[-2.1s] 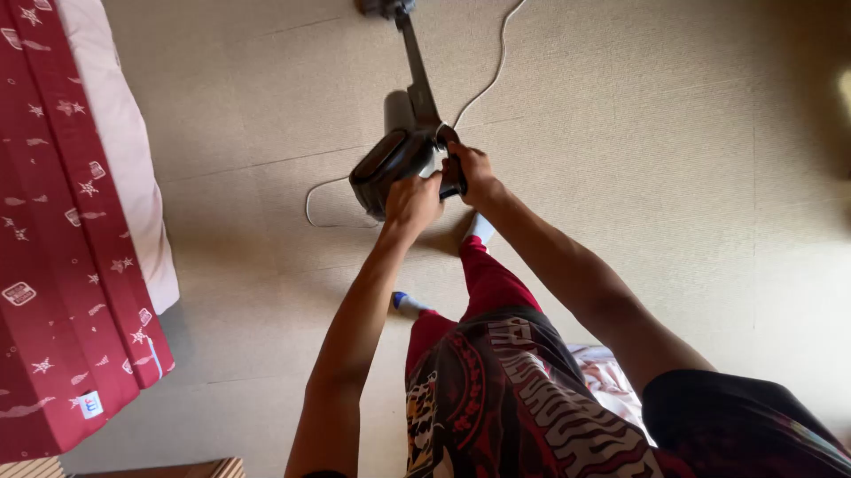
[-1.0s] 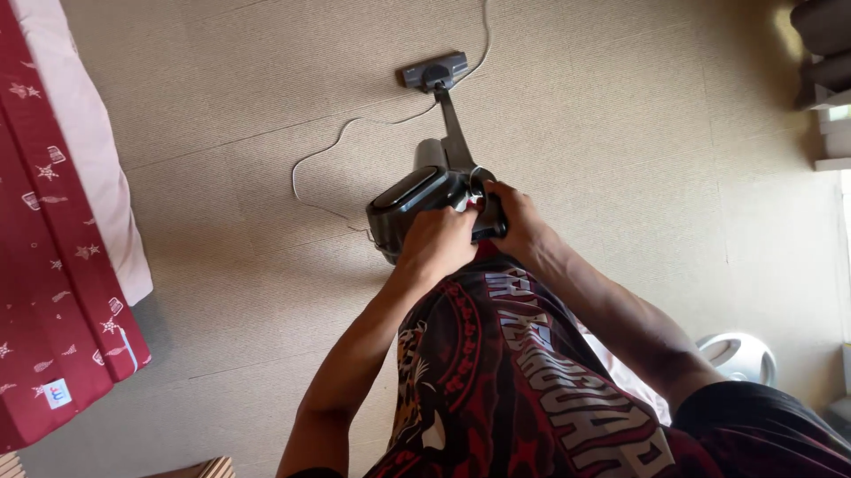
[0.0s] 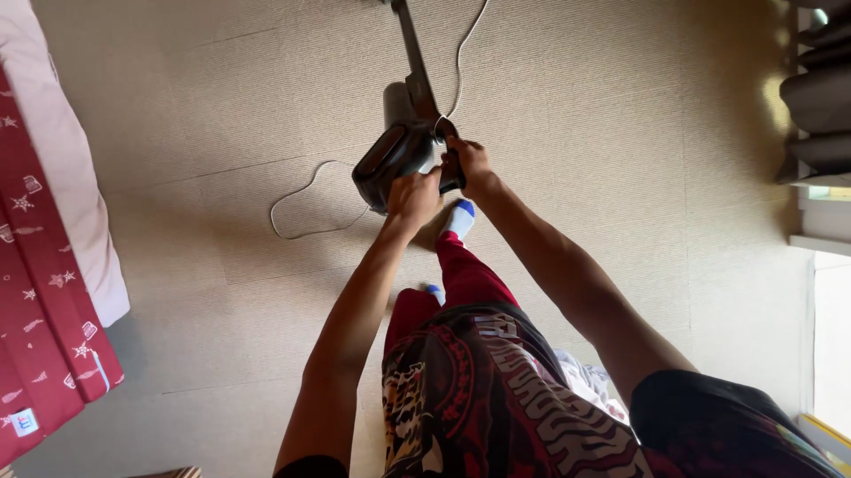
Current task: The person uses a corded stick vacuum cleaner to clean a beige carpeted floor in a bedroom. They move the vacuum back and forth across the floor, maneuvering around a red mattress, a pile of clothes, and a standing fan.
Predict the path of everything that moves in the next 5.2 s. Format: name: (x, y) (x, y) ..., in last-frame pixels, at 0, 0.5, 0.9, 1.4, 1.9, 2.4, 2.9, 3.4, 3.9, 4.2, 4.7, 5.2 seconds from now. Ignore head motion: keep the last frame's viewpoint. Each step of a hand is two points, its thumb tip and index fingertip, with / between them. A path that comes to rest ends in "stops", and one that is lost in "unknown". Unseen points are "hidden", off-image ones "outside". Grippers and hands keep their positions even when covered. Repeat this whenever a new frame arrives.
dark gray corded stick vacuum: (411, 131) (451, 249) (476, 319) (497, 213) (529, 140) (584, 251) (617, 288) (642, 141) (648, 100) (677, 168) (756, 290) (779, 178)
left hand: (440, 190)/(435, 187) (476, 314)/(472, 303) (509, 402)/(501, 388) (528, 276)/(519, 270) (554, 197)/(550, 191) (619, 318)/(611, 308) (670, 367)/(653, 351) (677, 205)/(668, 199) (676, 167)/(668, 158) (708, 235)/(699, 224) (827, 371)/(806, 357) (838, 254)/(815, 243)
right hand: (453, 134)/(454, 146) (498, 257)/(495, 265) (524, 310)/(522, 317) (539, 217)/(536, 227) (568, 142)/(564, 153) (629, 255)/(627, 264) (649, 275)/(640, 284) (679, 151)/(671, 161) (685, 109)/(682, 120) (716, 176)/(711, 187) (786, 286)/(774, 295) (808, 193)/(799, 201)

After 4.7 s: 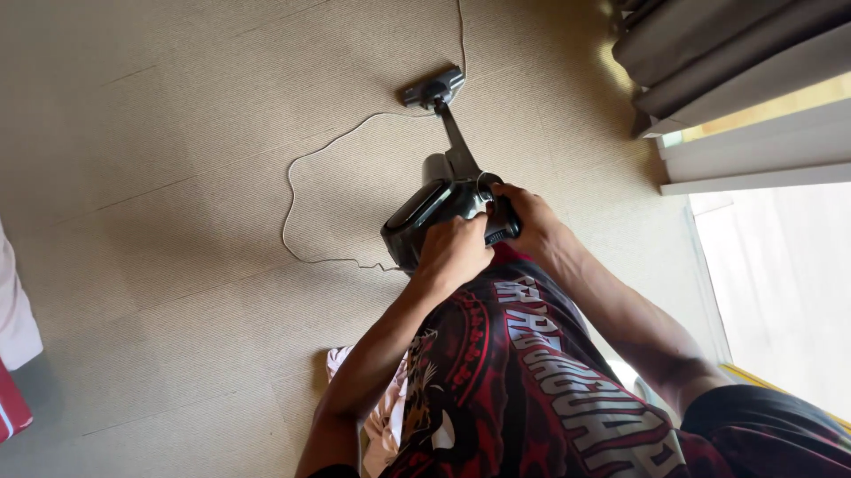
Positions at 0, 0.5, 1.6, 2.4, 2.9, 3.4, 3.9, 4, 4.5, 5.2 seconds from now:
dark gray corded stick vacuum: (444, 187) (442, 84) (530, 115) (569, 65) outside (611, 39) (649, 174) (640, 187) (623, 138) outside
left hand: (488, 244)/(480, 237) (484, 137)/(476, 134) (568, 175)/(563, 165) (611, 128)/(605, 123) (598, 42)/(591, 33) (647, 118)/(639, 107) (680, 240)/(670, 224) (675, 254)/(665, 237) (660, 199)/(649, 186) (632, 34)/(621, 27)
right hand: (489, 185)/(493, 199) (488, 98)/(490, 108) (573, 125)/(571, 135) (611, 84)/(610, 96) outside/(598, 7) (632, 68)/(627, 63) (670, 189)/(664, 187) (670, 201)/(665, 200) (644, 153)/(646, 154) outside/(612, 5)

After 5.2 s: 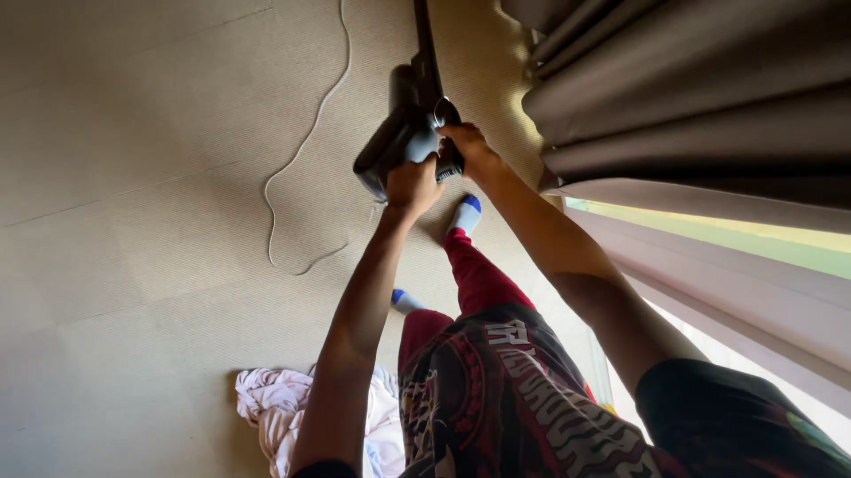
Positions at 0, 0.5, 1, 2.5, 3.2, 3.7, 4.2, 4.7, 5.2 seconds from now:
dark gray corded stick vacuum: (415, 117) (442, 216) (440, 290) (557, 310) (557, 157) (548, 159) (571, 346) (581, 314) (552, 230)
left hand: (438, 181)/(431, 170) (462, 282)/(465, 268) (461, 366)/(459, 351) (584, 378)/(582, 361) (590, 226)/(587, 214) (573, 226)/(569, 211) (597, 412)/(594, 391) (619, 388)/(611, 371) (577, 289)/(573, 277)
right hand: (440, 129)/(444, 130) (477, 226)/(482, 226) (480, 298)/(482, 301) (596, 319)/(604, 323) (595, 173)/(603, 171) (581, 171)/(585, 168) (612, 356)/(613, 350) (620, 321)/(625, 307) (580, 238)/(584, 219)

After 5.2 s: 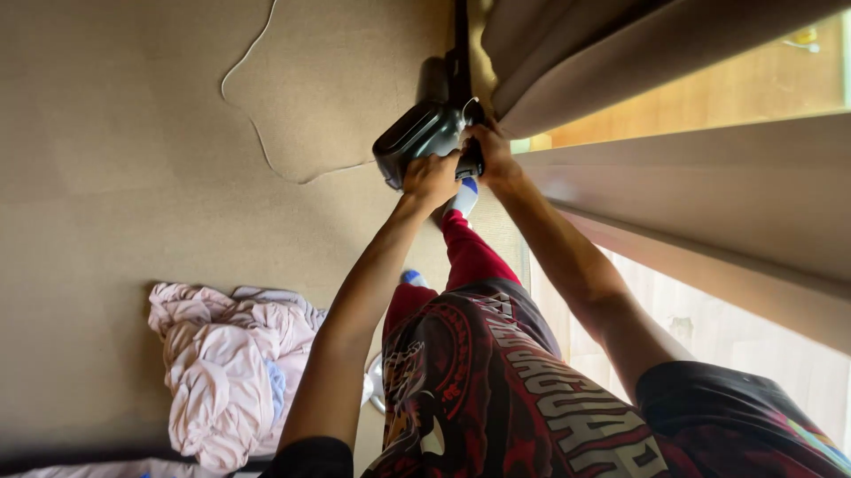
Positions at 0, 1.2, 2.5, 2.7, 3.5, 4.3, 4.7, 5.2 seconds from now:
dark gray corded stick vacuum: (437, 113) (428, 200) (344, 276) (347, 280) (259, 227) (185, 178) (152, 184) (41, 196)
left hand: (455, 177)/(453, 166) (444, 259)/(442, 248) (339, 346)/(342, 332) (341, 355)/(344, 338) (231, 283)/(238, 276) (154, 219)/(163, 215) (121, 218)/(134, 217) outside/(16, 226)
right hand: (467, 128)/(478, 113) (455, 218)/(476, 201) (372, 294)/(378, 294) (379, 293)/(386, 293) (280, 242)/(288, 245) (194, 202)/(202, 208) (157, 211)/(166, 216) (51, 228)/(55, 234)

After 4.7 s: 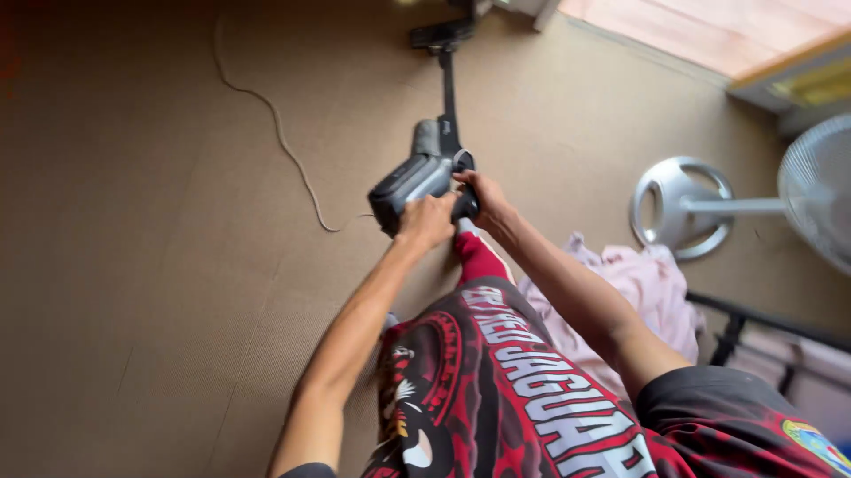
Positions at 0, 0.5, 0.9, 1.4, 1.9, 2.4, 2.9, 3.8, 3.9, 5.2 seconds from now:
dark gray corded stick vacuum: (431, 162) (396, 253) (397, 167) (362, 187) (268, 299) (305, 222) (287, 235) (199, 320) (219, 283) (32, 341)
left hand: (445, 220)/(448, 211) (404, 319)/(410, 305) (403, 231)/(406, 221) (362, 248)/(365, 237) (246, 367)/(255, 352) (296, 284)/(301, 273) (279, 298)/(283, 284) (176, 395)/(184, 380) (196, 354)/(206, 340) outside/(10, 397)
right hand: (457, 177)/(463, 180) (427, 275)/(434, 280) (424, 190)/(429, 196) (383, 206)/(394, 206) (300, 317)/(309, 321) (319, 247)/(339, 242) (296, 263)/(319, 248) (221, 346)/(250, 332) (240, 309)/(275, 297) (74, 352)/(94, 354)

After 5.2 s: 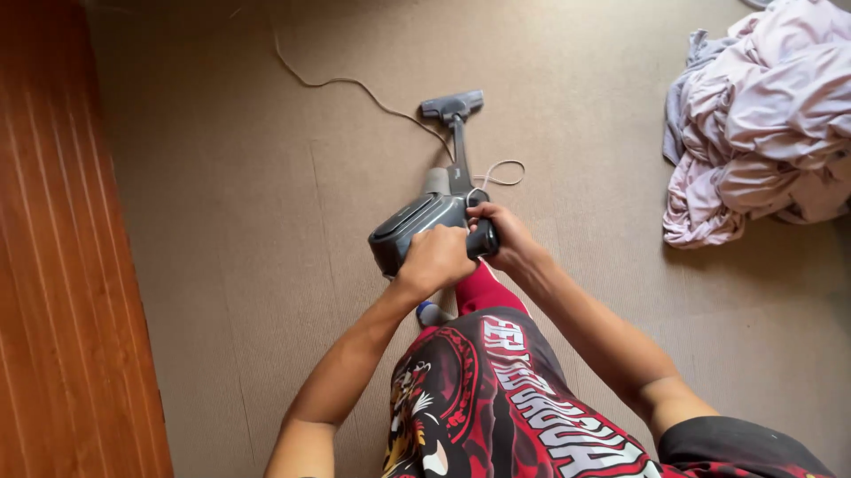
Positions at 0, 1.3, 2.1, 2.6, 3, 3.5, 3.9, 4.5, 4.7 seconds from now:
dark gray corded stick vacuum: (441, 204) (423, 248) (429, 182) (449, 197) (467, 306) (497, 293) (512, 211) (542, 282) (556, 343)
left hand: (464, 259)/(460, 254) (438, 312)/(436, 304) (446, 237)/(445, 234) (470, 252)/(470, 250) (485, 379)/(486, 362) (525, 358)/(518, 348) (543, 264)/(538, 261) (571, 349)/(565, 340) (587, 420)/(580, 406)
right hand: (468, 212)/(478, 213) (447, 257)/(472, 241) (451, 190)/(474, 181) (475, 205)/(493, 193) (492, 308)/(513, 295) (520, 301)/(537, 284) (534, 220)/(547, 207) (564, 288)/(572, 275) (579, 343)/(584, 337)

